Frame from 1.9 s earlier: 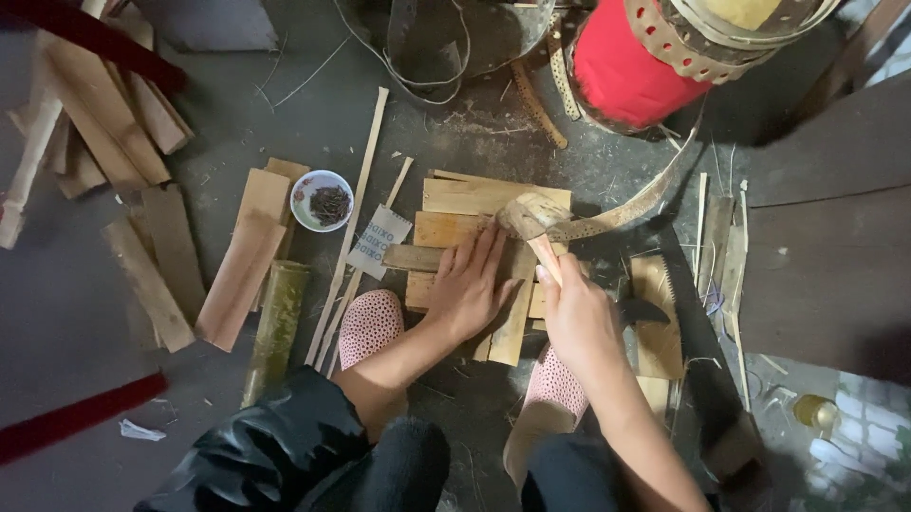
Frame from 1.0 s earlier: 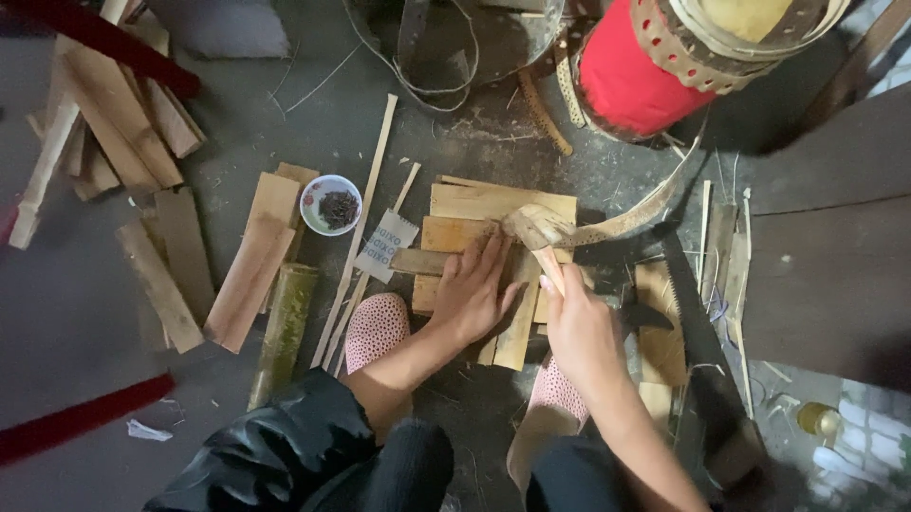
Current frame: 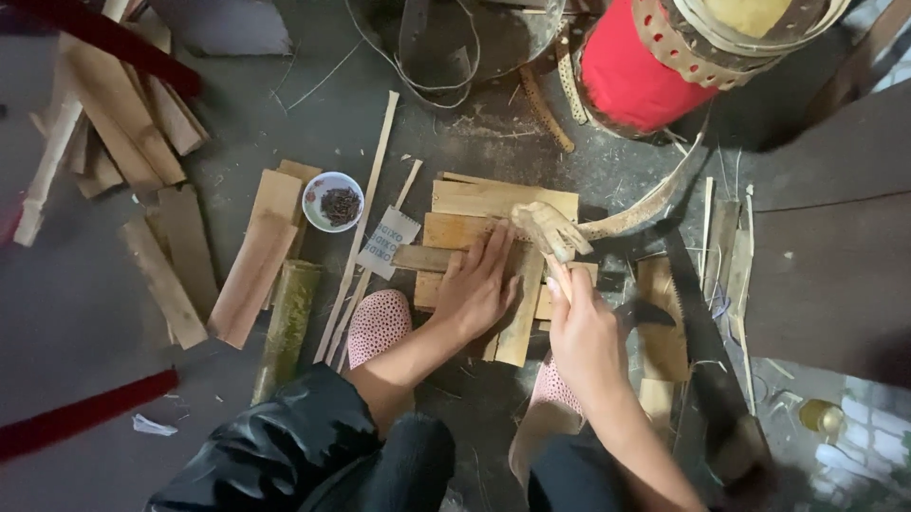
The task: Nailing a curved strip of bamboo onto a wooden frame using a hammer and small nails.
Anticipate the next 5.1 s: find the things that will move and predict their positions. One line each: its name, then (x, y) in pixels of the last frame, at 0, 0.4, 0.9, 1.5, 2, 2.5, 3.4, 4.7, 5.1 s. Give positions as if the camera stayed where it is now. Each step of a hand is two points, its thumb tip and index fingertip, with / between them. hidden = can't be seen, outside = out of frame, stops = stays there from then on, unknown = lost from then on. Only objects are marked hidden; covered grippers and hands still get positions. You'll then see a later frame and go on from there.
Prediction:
left hand: (515, 277)/(510, 231) (516, 278)/(510, 232) (515, 277)/(509, 233) (508, 292)/(501, 247) (510, 287)/(505, 242) (512, 289)/(508, 238) (510, 286)/(501, 235) (511, 280)/(507, 230) (511, 283)/(509, 235)
right hand: (558, 288)/(563, 279) (555, 293)/(562, 285) (565, 286)/(565, 284) (558, 305)/(562, 314) (561, 302)/(564, 308) (557, 299)/(562, 299) (559, 298)/(566, 296) (567, 300)/(571, 299) (564, 292)/(567, 293)

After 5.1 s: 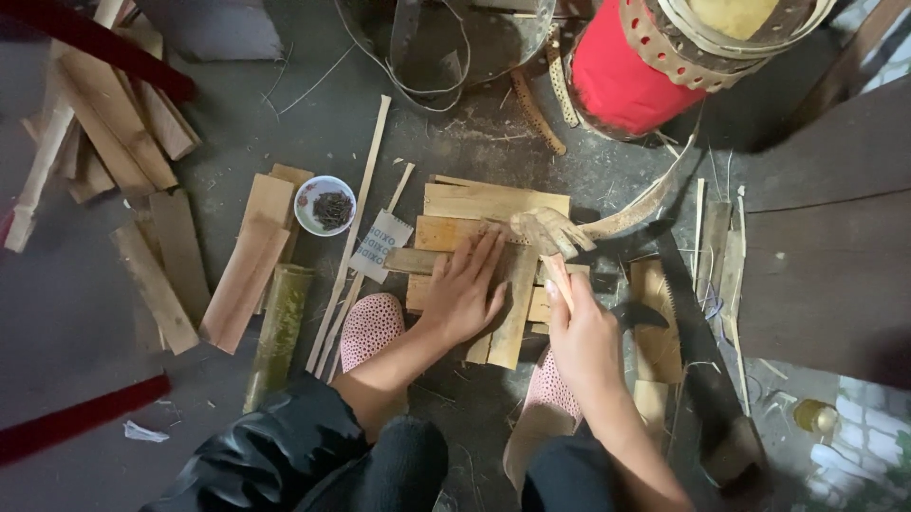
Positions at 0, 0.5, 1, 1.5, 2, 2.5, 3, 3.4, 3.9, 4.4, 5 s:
right hand: (555, 292)/(559, 294) (552, 285)/(556, 285) (546, 289)/(552, 285) (549, 294)/(555, 285) (562, 301)/(568, 298) (550, 306)/(556, 314) (548, 296)/(555, 293) (559, 291)/(562, 283) (545, 288)/(557, 279) (544, 289)/(559, 281) (549, 288)/(565, 280)

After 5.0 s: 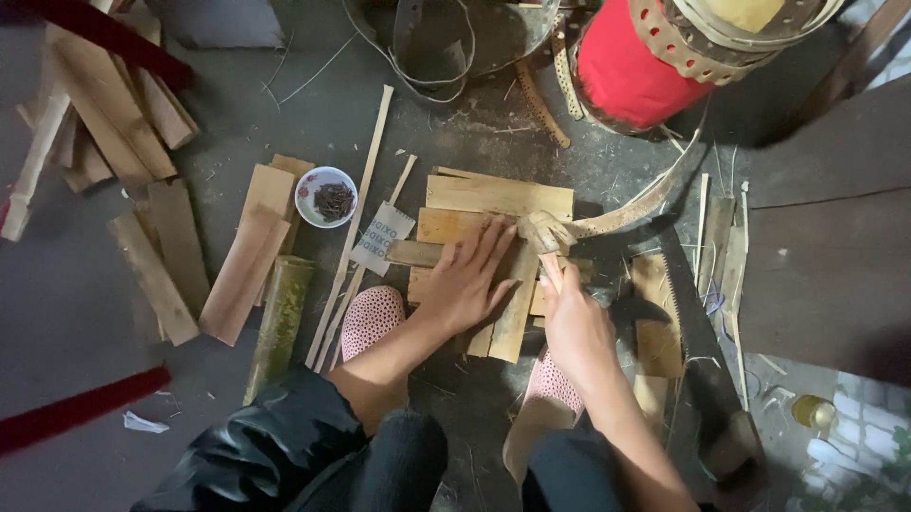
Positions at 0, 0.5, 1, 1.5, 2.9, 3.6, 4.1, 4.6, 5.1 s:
claw hammer with wooden handle: (548, 256) (547, 251) (538, 252) (548, 248) (547, 248) (563, 261) (554, 264) (537, 244) (527, 243)
right hand: (551, 281)/(567, 273) (552, 281)/(563, 275) (541, 280)/(554, 277) (549, 278)/(561, 272) (544, 274)/(554, 267) (557, 285)/(578, 279) (551, 287)/(568, 281) (535, 273)/(551, 263) (525, 271)/(542, 256)

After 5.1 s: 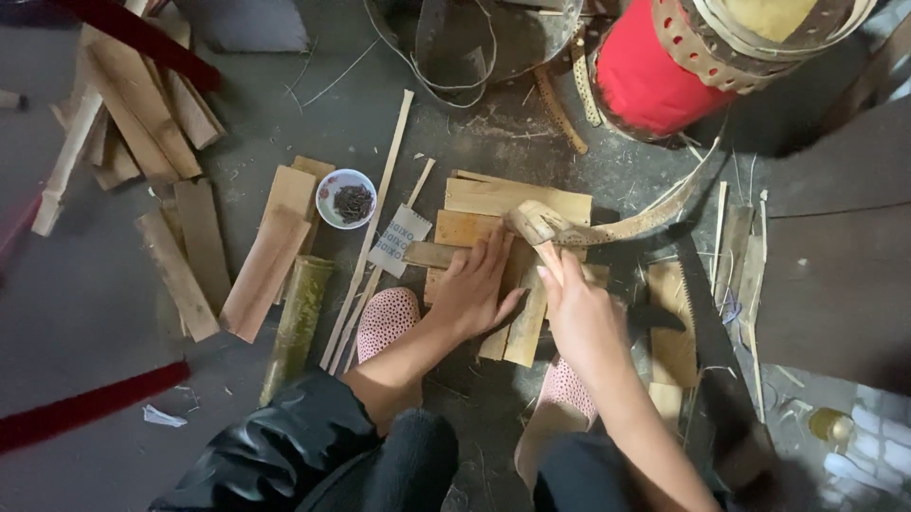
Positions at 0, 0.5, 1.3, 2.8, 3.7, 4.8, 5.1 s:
claw hammer with wooden handle: (545, 247) (556, 248) (588, 255) (556, 252) (667, 305) (655, 322) (653, 323)
left hand: (521, 289)/(508, 234) (522, 288)/(508, 232) (523, 291)/(510, 237) (534, 287)/(519, 234) (536, 296)/(524, 243) (336, 205)/(334, 204) (327, 202)/(331, 197)
right hand: (542, 275)/(559, 261) (549, 276)/(565, 266) (582, 280)/(603, 275) (561, 278)/(574, 268) (649, 326)/(661, 329) (643, 341)/(649, 350) (643, 342)/(648, 351)

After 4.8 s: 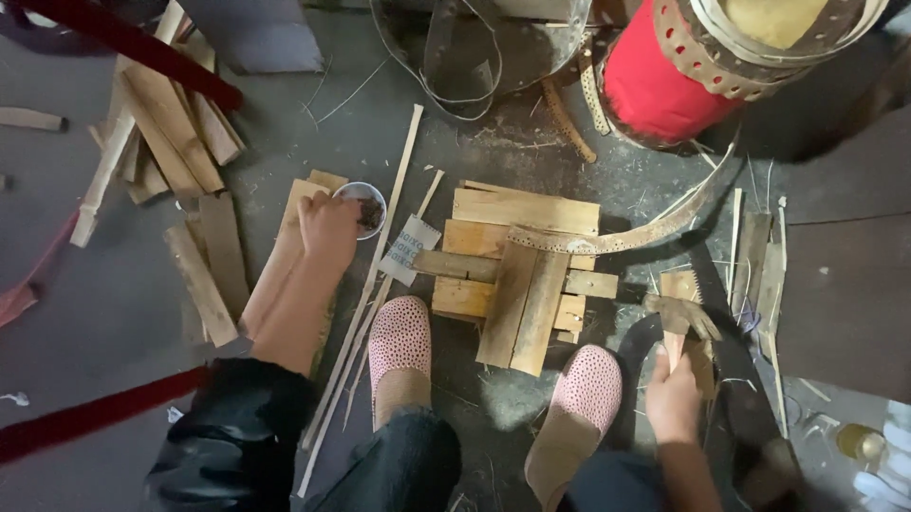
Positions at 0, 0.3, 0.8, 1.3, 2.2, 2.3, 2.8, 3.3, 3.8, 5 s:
small dark nail: hidden hidden hidden hidden (409, 228) (436, 242) (511, 290) (526, 306) (548, 340) (549, 238)
left hand: (351, 221)/(350, 220) (342, 219)/(347, 213) (334, 206)/(331, 203) (359, 213)/(359, 206) (391, 225)/(389, 225) (417, 236)/(411, 236) (502, 287)/(515, 278) (519, 304)/(520, 306) (540, 341)/(555, 332) (545, 240)/(542, 234)

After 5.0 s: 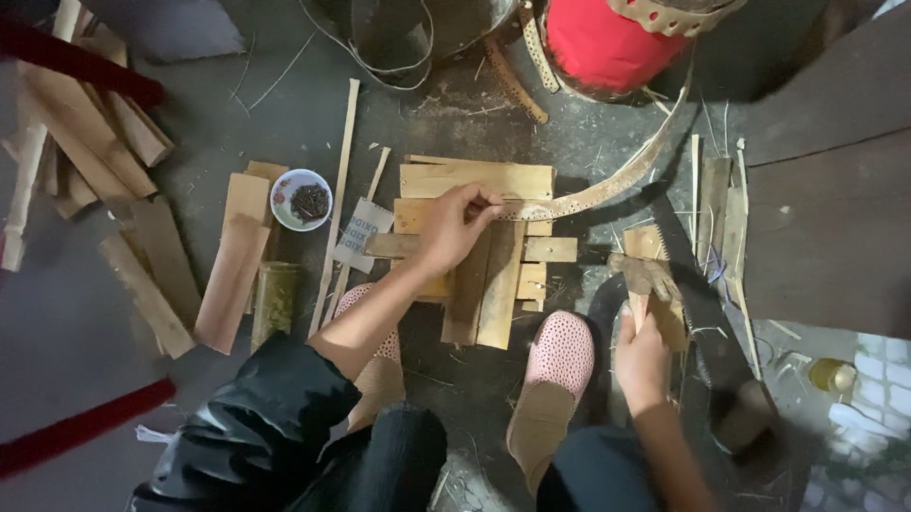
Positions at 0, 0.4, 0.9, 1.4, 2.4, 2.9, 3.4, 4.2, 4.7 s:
claw hammer with wooden handle: (639, 297) (637, 296) (639, 298) (637, 298) (637, 297) (640, 297) (635, 292) (553, 245) (542, 244)
right hand: (627, 314)/(636, 324) (626, 315)/(635, 322) (625, 316)/(636, 324) (625, 317)/(635, 324) (624, 317)/(632, 329) (626, 316)/(637, 324) (622, 313)/(638, 318) (542, 270)/(570, 262) (535, 271)/(560, 263)

